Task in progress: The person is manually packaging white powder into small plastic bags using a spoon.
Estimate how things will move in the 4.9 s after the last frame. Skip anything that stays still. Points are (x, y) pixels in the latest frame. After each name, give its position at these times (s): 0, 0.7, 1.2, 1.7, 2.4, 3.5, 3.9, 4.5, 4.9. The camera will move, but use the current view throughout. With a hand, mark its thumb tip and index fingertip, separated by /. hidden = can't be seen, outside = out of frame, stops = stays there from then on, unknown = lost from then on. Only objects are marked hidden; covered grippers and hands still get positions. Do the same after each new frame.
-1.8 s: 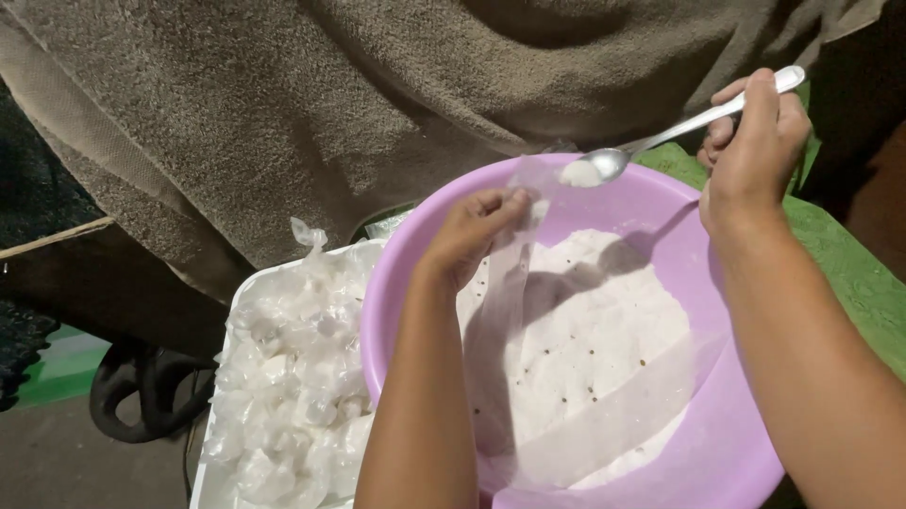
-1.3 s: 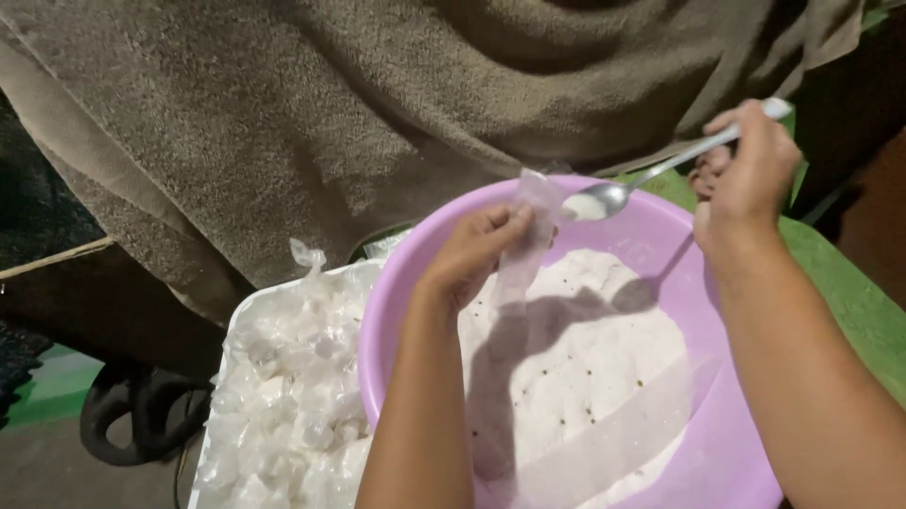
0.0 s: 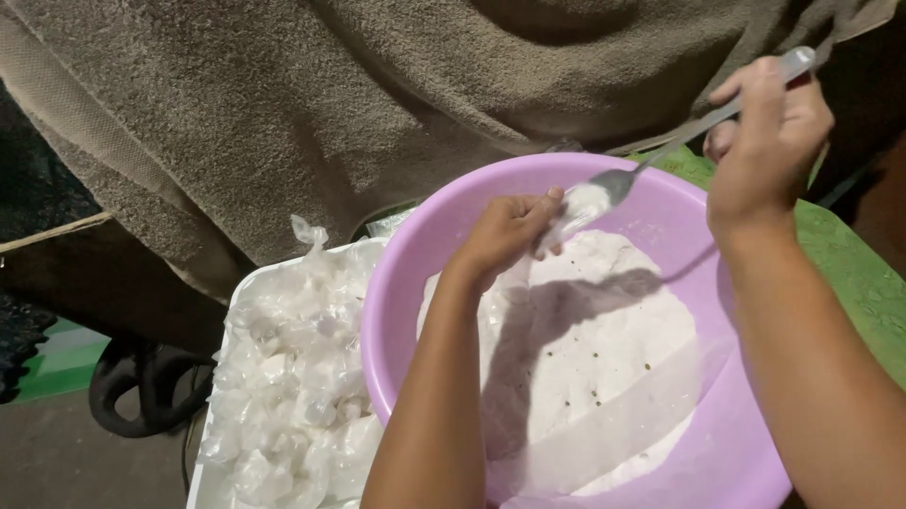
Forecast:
metal spoon: (672, 144) (597, 138) (664, 209) (679, 208) (643, 216) (615, 179) (639, 148) (685, 190) (634, 226)
small clear plastic bag: (545, 243) (539, 215) (570, 188) (574, 178) (551, 189) (455, 172) hidden hidden hidden
small clear plastic bag: (616, 427) (616, 427) (616, 427) (616, 427) (616, 427) (616, 427) (616, 427) (607, 345) (541, 268)
left hand: (564, 194)/(558, 237) (528, 144)/(544, 185) (565, 238)/(539, 226) (529, 224)/(520, 210) (534, 204)/(537, 184) (441, 141)/(444, 159) (312, 325)/(283, 315) (622, 281)/(622, 269) (542, 187)/(545, 187)
right hand: (768, 63)/(727, 101) (543, 171)/(570, 150) (608, 138)/(613, 143) (628, 132)/(634, 133) (569, 182)/(583, 153) (582, 189)/(584, 166) (615, 140)/(609, 134) (691, 98)/(661, 105) (649, 116)/(607, 144)

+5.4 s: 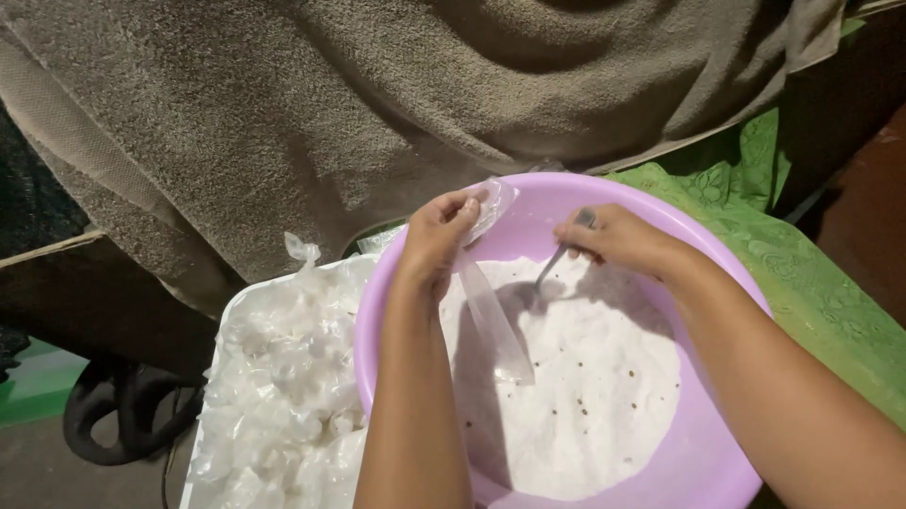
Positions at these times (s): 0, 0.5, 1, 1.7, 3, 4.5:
metal spoon: (556, 257) (570, 230) (610, 178) (639, 151) (655, 217) (598, 187)
small clear plastic bag: (484, 290) (479, 301) (490, 302) (506, 290) (551, 197) (545, 188)
left hand: (481, 202)/(482, 194) (492, 199)/(495, 211) (499, 209)/(491, 238) (495, 182)/(518, 218) (505, 232)/(498, 228) (560, 202)/(549, 192)
right hand: (562, 233)/(565, 246) (596, 171)/(594, 201) (671, 114)/(643, 150) (720, 102)/(677, 124) (602, 144)/(595, 147) (565, 193)/(572, 187)

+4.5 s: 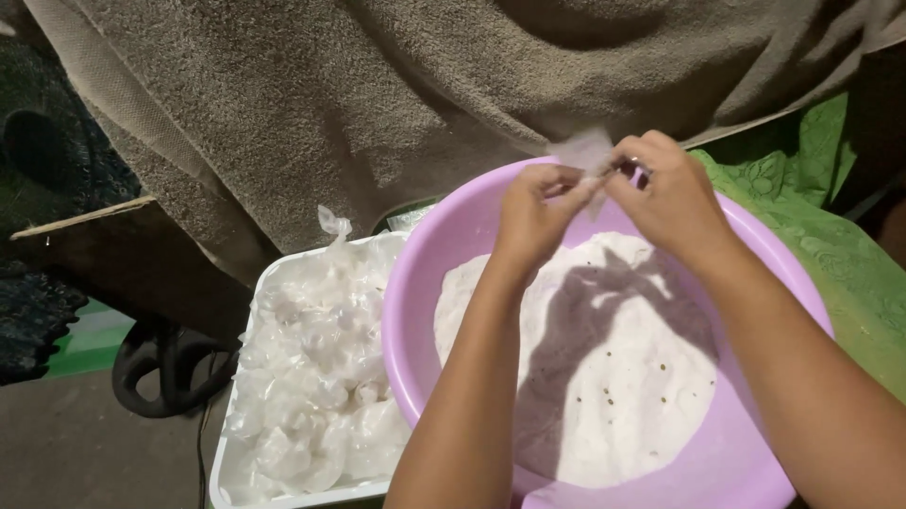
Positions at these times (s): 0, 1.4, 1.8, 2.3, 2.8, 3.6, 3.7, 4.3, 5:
metal spoon: (640, 173) (698, 155) (690, 163) (696, 171) (732, 205) (707, 202) (683, 173) (694, 239) (692, 236)
stack of clear plastic bags: hidden (573, 133) (557, 166) (505, 167) (588, 79) (584, 265) (585, 266) (575, 266) (572, 270)
left hand: (598, 186)/(587, 175) (466, 191)/(468, 183) (478, 212)/(479, 202) (464, 202)/(460, 182) (521, 105)/(514, 96) (539, 251)/(534, 226) (542, 256)/(538, 236) (526, 261)/(523, 233) (516, 278)/(511, 234)
right hand: (604, 177)/(612, 171) (665, 126)/(643, 134) (664, 136)/(642, 146) (670, 141)/(646, 155) (730, 126)/(712, 137) (667, 144)/(668, 146) (647, 154)/(649, 155) (627, 192)/(622, 199) (622, 201)/(607, 198)

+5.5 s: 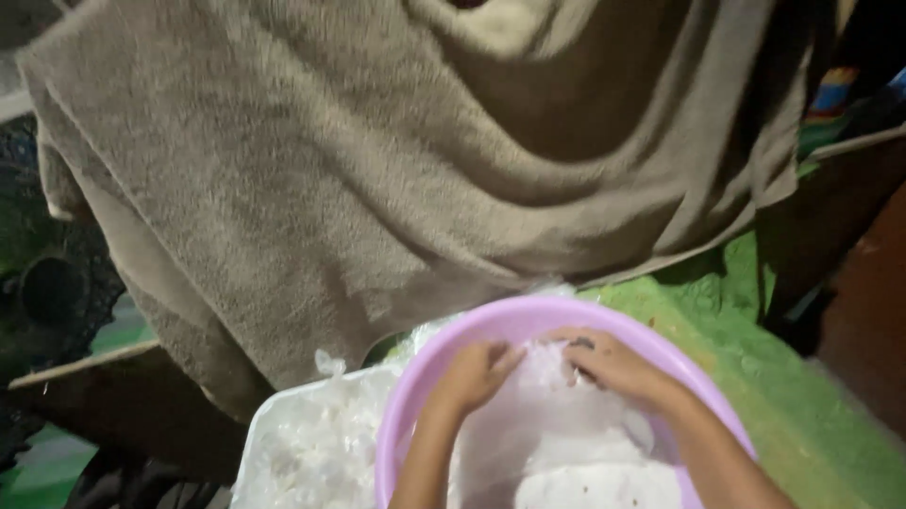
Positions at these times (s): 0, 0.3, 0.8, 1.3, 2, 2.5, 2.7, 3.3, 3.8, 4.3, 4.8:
metal spoon: (614, 389) (607, 383) (552, 371) (551, 396) (556, 404) (621, 316) (623, 314) (620, 317) (586, 331) (639, 349) (607, 412)
stack of clear plastic bags: (545, 417) (546, 403) (566, 410) stops
small clear plastic bag: hidden hidden (471, 345) (485, 358) (436, 333) (481, 374) (473, 381) (499, 413) (526, 364) (567, 334) (519, 359)
left hand: (526, 352)/(513, 351) (507, 345)/(511, 362) (458, 309)/(459, 315) (471, 313)/(486, 326) (431, 291)/(436, 312) (491, 348)/(480, 354) (503, 353)/(494, 358) (516, 362)/(525, 372) (543, 354)/(533, 335) (553, 405)/(533, 387) (502, 352)/(505, 336)
right hand: (565, 351)/(545, 340) (561, 339)/(545, 335) (579, 316)/(572, 342) (552, 331)/(555, 352) (561, 326)/(563, 356) (685, 259)/(658, 279) (690, 264)/(663, 282) (713, 278)/(675, 293) (554, 331)/(554, 328) (618, 297)/(607, 282) (543, 403)/(535, 396)

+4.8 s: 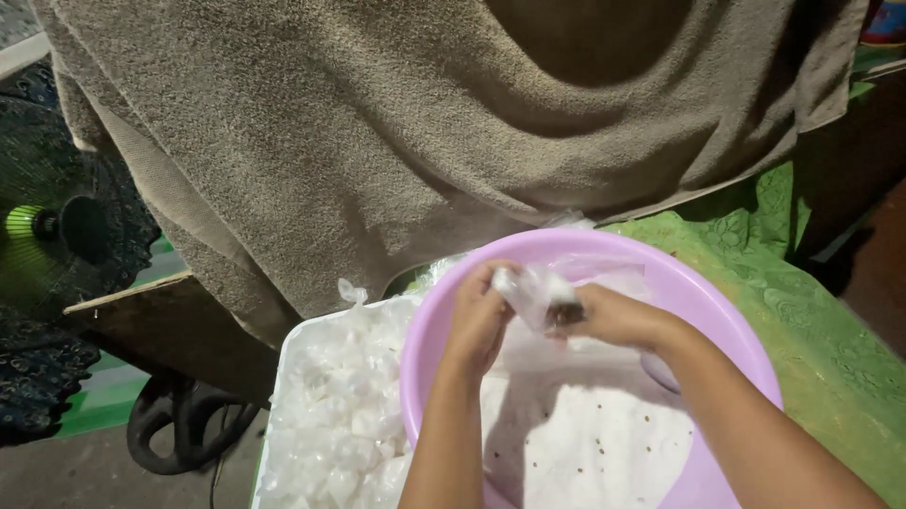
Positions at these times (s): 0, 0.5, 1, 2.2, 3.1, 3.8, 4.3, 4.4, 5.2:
metal spoon: (616, 339) (574, 280) (581, 283) (670, 283) (571, 360) (645, 251) (623, 245) (656, 237) (647, 230)
small clear plastic bag: (531, 290) (525, 280) (550, 298) hidden hidden hidden hidden hidden hidden
small clear plastic bag: hidden hidden hidden hidden (507, 296) (517, 316) (525, 323) (525, 323) (581, 257)
left hand: (514, 282)/(518, 268) (515, 297)/(506, 271) (558, 310)/(550, 315) (562, 295)/(563, 294) (517, 271)/(516, 258) (521, 283)/(519, 311) (527, 283)/(535, 291) (526, 271)/(540, 278) (572, 304)/(560, 295)
right hand: (553, 331)/(546, 326) (537, 305)/(551, 278) (561, 287)/(560, 281) (674, 204)/(673, 200) (552, 318)/(575, 341) (710, 196)/(680, 224) (692, 213)/(650, 235) (754, 216)/(693, 227) (616, 232)/(628, 223)

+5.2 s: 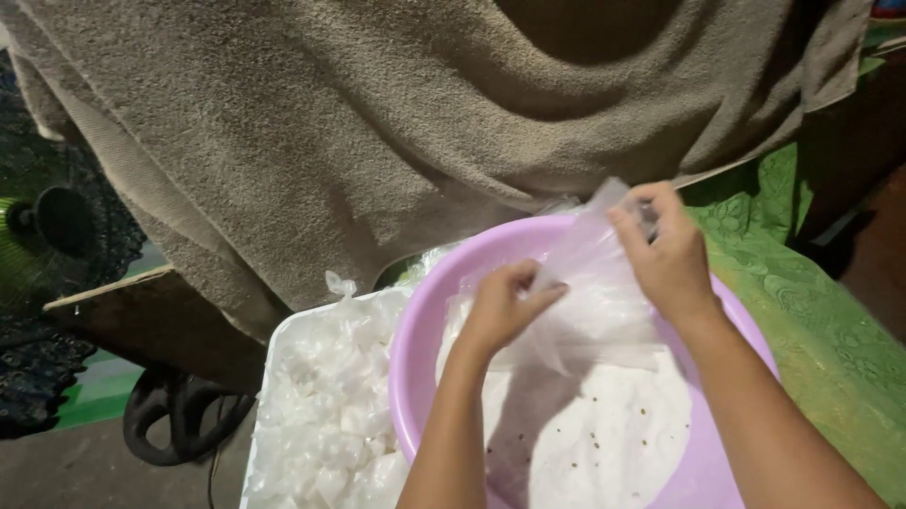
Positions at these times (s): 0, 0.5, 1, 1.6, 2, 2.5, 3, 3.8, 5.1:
metal spoon: (647, 219) (623, 320) (585, 256) (592, 267) (593, 255) (606, 249) (643, 225) (644, 232) (613, 327)
small clear plastic bag: (578, 247) (542, 268) (533, 263) (562, 274) (411, 255) (336, 377) hidden hidden hidden
small clear plastic bag: hidden hidden hidden hidden hidden hidden hidden (552, 253) (460, 264)
left hand: (568, 296)/(556, 287) (529, 255)/(526, 246) (524, 262)/(515, 247) (569, 281)/(565, 292) (396, 238)/(395, 247) (339, 369)/(338, 387) (505, 268)/(503, 257) (508, 287)/(505, 301) (431, 225)/(449, 223)
right hand: (614, 221)/(627, 211) (561, 306)/(553, 297) (550, 273)/(561, 248) (571, 267)/(569, 261) (571, 263)/(572, 254) (581, 245)/(580, 249) (611, 213)/(612, 213) (606, 240)/(608, 227) (542, 310)/(560, 329)

